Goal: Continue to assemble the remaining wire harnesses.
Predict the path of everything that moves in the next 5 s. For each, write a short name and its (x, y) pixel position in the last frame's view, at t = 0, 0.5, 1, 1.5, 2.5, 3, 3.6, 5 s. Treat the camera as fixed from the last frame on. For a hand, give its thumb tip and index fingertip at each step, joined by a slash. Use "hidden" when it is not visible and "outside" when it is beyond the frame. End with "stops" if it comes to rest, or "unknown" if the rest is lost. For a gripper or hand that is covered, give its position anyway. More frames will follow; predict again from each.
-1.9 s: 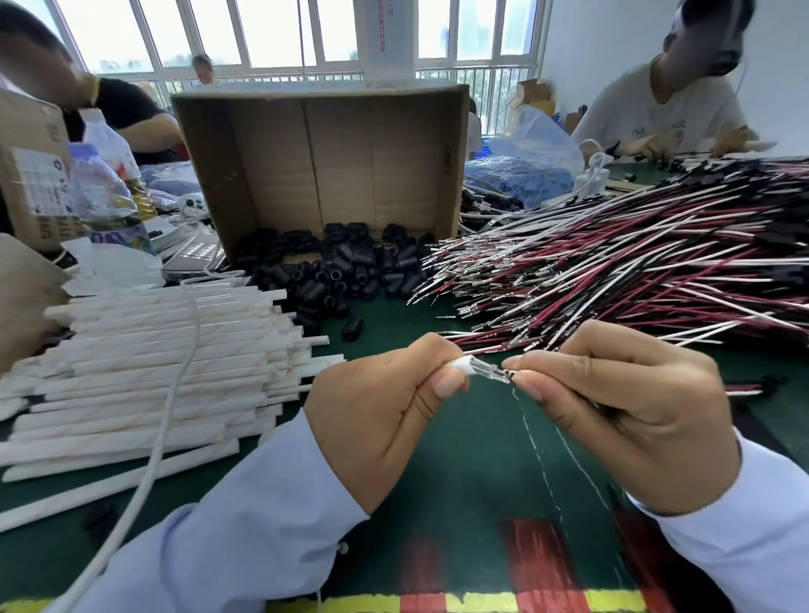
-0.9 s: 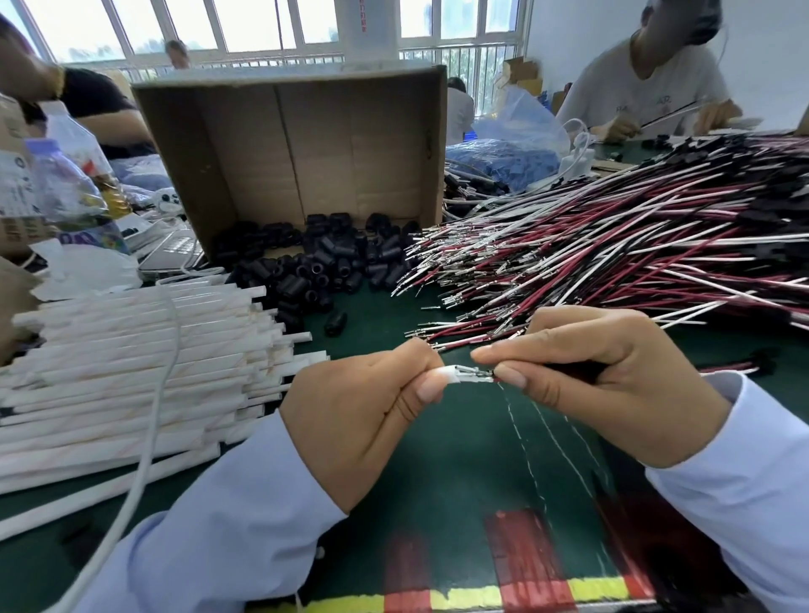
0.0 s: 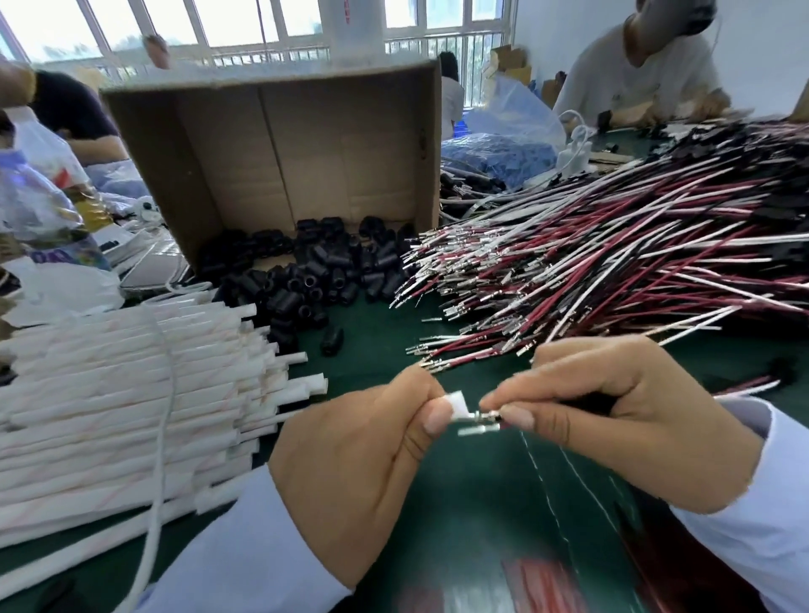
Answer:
red, white and black wire harness: (490, 421) (494, 409) (482, 437) (549, 477) (442, 408) (462, 390) (477, 402) (462, 410)
white sleeve tube: (453, 404) (450, 413) (459, 436) (326, 495) (728, 446) (738, 418) (749, 438) (748, 459)
left hand: (448, 402)/(439, 434) (459, 413)/(466, 430) (471, 444)/(440, 466) (549, 483)/(483, 478) (422, 363)/(423, 386) (371, 330)/(346, 318) (456, 443)/(453, 403) (453, 423)/(433, 396)
right hand: (507, 413)/(482, 401) (511, 415)/(476, 404) (491, 424)/(465, 422) (545, 474)/(545, 488) (446, 410)/(426, 391) (470, 385)/(468, 397) (487, 394)/(477, 396) (478, 421)/(444, 403)

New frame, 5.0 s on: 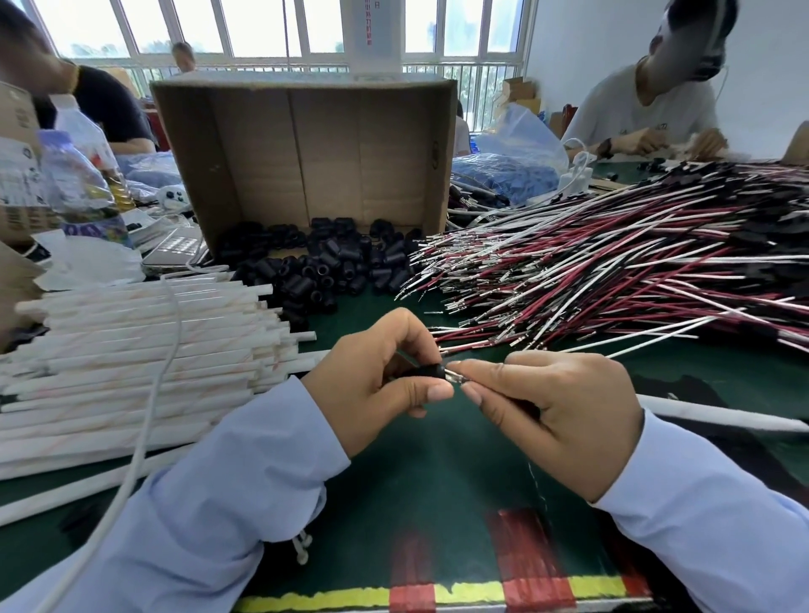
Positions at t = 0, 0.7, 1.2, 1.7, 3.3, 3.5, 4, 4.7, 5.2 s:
red, white and black wire harness: (458, 377) outside (438, 419) (443, 443) (418, 463) stops
white sleeve tube: (695, 412) (686, 432) (694, 430) (614, 440) (540, 456) stops
black cylindrical ring: (425, 374) (479, 427) (467, 433) (466, 450) (471, 460) stops
red, white and black wire harness: hidden hidden hidden hidden (712, 333) (553, 377) (441, 378) (440, 399) (469, 374)
white sleeve tube: (89, 485) (89, 485) (89, 485) (89, 485) (89, 485) (89, 485) outside (219, 475) (425, 361)
left hand: (449, 384)/(433, 362) (507, 392)/(471, 394) (485, 450)/(477, 421) (436, 440)/(394, 439) (583, 331)/(542, 337) (554, 378)/(486, 420) (221, 444)/(227, 428) (243, 481)/(235, 481) (429, 367)/(441, 358)
right hand: (472, 379)/(443, 368) (460, 439)/(461, 404) (442, 458)/(462, 425) (567, 346)/(570, 376) unknown

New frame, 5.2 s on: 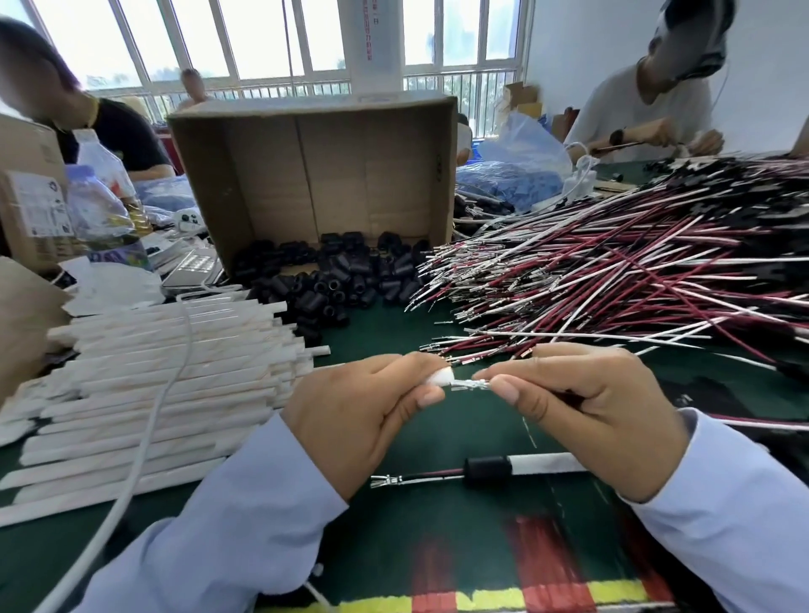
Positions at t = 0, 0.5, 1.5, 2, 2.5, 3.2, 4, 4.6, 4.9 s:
red, white and black wire harness: (480, 384) (480, 376) (489, 385) (588, 413) (503, 399) (462, 343) (467, 359) (462, 371) (454, 381)
white sleeve tube: (437, 378) (445, 378) (454, 380) (363, 414) (622, 398) (752, 397) (752, 403) (712, 404) (713, 412)
black cylindrical ring: hidden hidden hidden hidden hidden hidden (419, 357) (415, 377) (406, 384)
left hand: (441, 379)/(453, 369) (443, 371)/(457, 375) (459, 373)/(424, 394) (550, 400)/(522, 402) (482, 385)/(471, 431) (338, 313)/(321, 296) (429, 369)/(427, 356) (420, 368)/(431, 377) (422, 354)/(418, 394)
right hand: (503, 381)/(473, 368) (502, 378)/(482, 371) (521, 371)/(488, 352) (541, 437)/(541, 391) (590, 430)/(570, 387) (490, 345)/(462, 345) (486, 359)/(460, 350) (485, 364)/(466, 372) (472, 375)/(464, 387)

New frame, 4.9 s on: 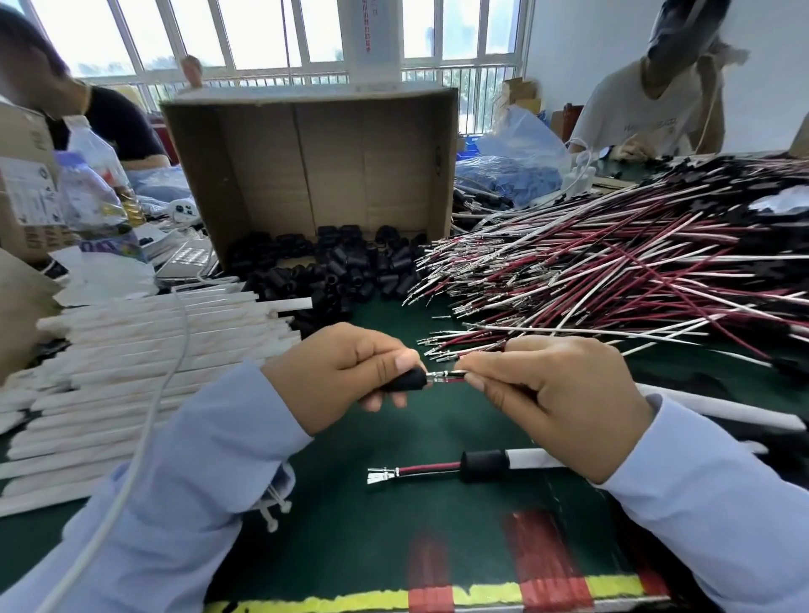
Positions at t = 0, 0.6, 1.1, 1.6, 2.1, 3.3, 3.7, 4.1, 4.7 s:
red, white and black wire harness: (453, 375) (454, 381) (505, 395) (441, 380) (454, 449) (432, 448) stops
white sleeve tube: (714, 407) (728, 414) (747, 424) (741, 398) (623, 389) (570, 433) stops
black cylindrical ring: (404, 378) (444, 386) (476, 393) (503, 390) (507, 428) (484, 444) stops
red, white and black wire harness: hidden hidden hidden hidden hidden (663, 308) (522, 340) (476, 363) (479, 362)
white sleeve tube: hidden hidden hidden hidden (162, 468) (162, 468) (162, 468) outside (54, 487)
left hand: (421, 347)/(417, 388) (517, 375)/(480, 387) (476, 406)/(474, 381) (495, 382)/(483, 384) (465, 415)/(455, 419) (621, 307)/(587, 302) (507, 340)/(501, 329) (244, 466)/(242, 450) (218, 480)/(203, 447)
right hand: (472, 369)/(463, 381) (460, 418)/(482, 383) (471, 404)/(484, 383) (448, 409)/(487, 389) (649, 371)/(667, 316) (664, 315)/(685, 313) (534, 345)/(529, 356) (500, 354)/(488, 372) (498, 348)/(489, 377)

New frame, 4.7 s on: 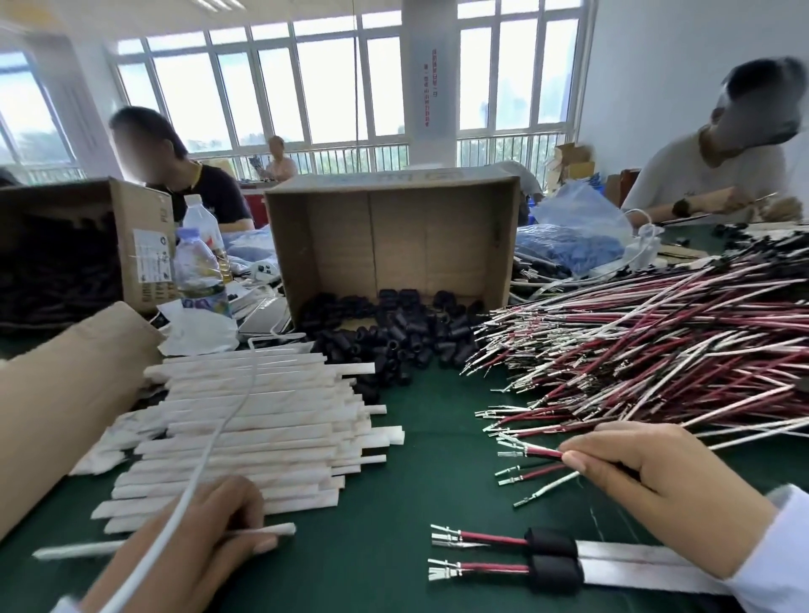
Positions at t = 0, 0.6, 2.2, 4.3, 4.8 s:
red, white and black wire harness: (546, 452) (586, 416) (576, 474) (601, 480) (541, 419)
white sleeve tube: (164, 543) (524, 413) (530, 462) (683, 505) (793, 525)
left hand: (287, 549)/(276, 512) (526, 419)/(535, 419) (538, 447)/(516, 455) (586, 469)/(576, 518) (423, 377)/(412, 355)
right hand: (568, 443)/(556, 468) (599, 432)/(587, 436) (600, 491)/(577, 496) (618, 537)/(582, 470) (543, 433)/(581, 455)

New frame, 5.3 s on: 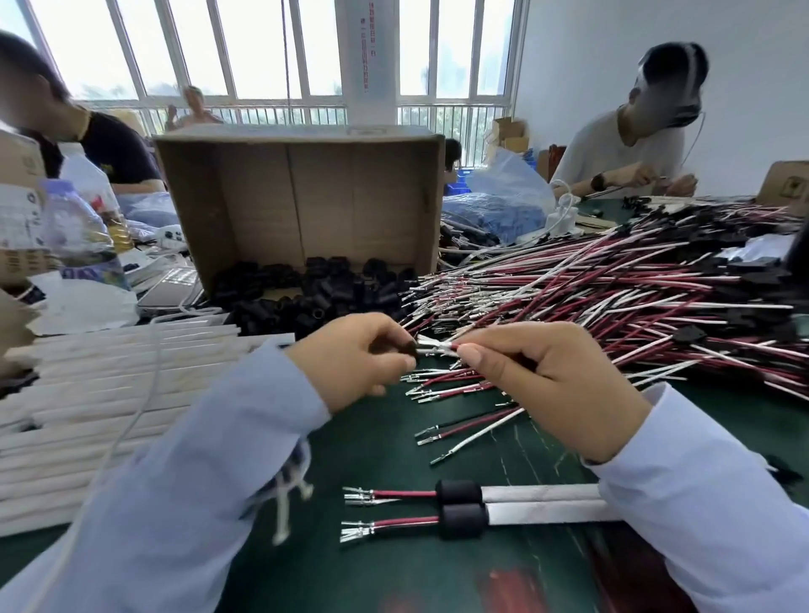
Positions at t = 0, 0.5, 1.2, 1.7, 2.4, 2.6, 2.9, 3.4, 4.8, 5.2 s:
red, white and black wire harness: (445, 348) (453, 393) (442, 398) (447, 408) (740, 469) (433, 439) (455, 450) (455, 504) (423, 507) (423, 507)
white sleeve tube: (761, 463) (693, 443) (686, 449) (722, 471) (660, 469) (668, 469) (532, 452) (617, 473) (529, 498) hidden
black cylindrical ring: (407, 350) (412, 397) (403, 400) (410, 405) (460, 432) (473, 440) (491, 450) (494, 495) (478, 502) (478, 502)
red, white and black wire harness: hidden hidden hidden hidden hidden hidden hidden (583, 379) (430, 427) (418, 450)
left hand: (412, 362)/(413, 352) (414, 413)/(424, 391) (417, 413)/(424, 392) (421, 412)/(426, 399) (467, 433)/(450, 421) (471, 459)/(475, 431) (455, 443)/(409, 442) (507, 538)/(498, 466) (179, 497)/(170, 467) (189, 510)/(186, 477)
right hand: (460, 345)/(454, 351) (480, 391)/(456, 370) (465, 401)/(435, 380) (466, 411)/(441, 405) (453, 419)/(414, 397) (437, 413)/(426, 401) (462, 475)/(464, 457) (607, 361)/(602, 354) (444, 419)/(435, 427) (430, 438)/(420, 444)

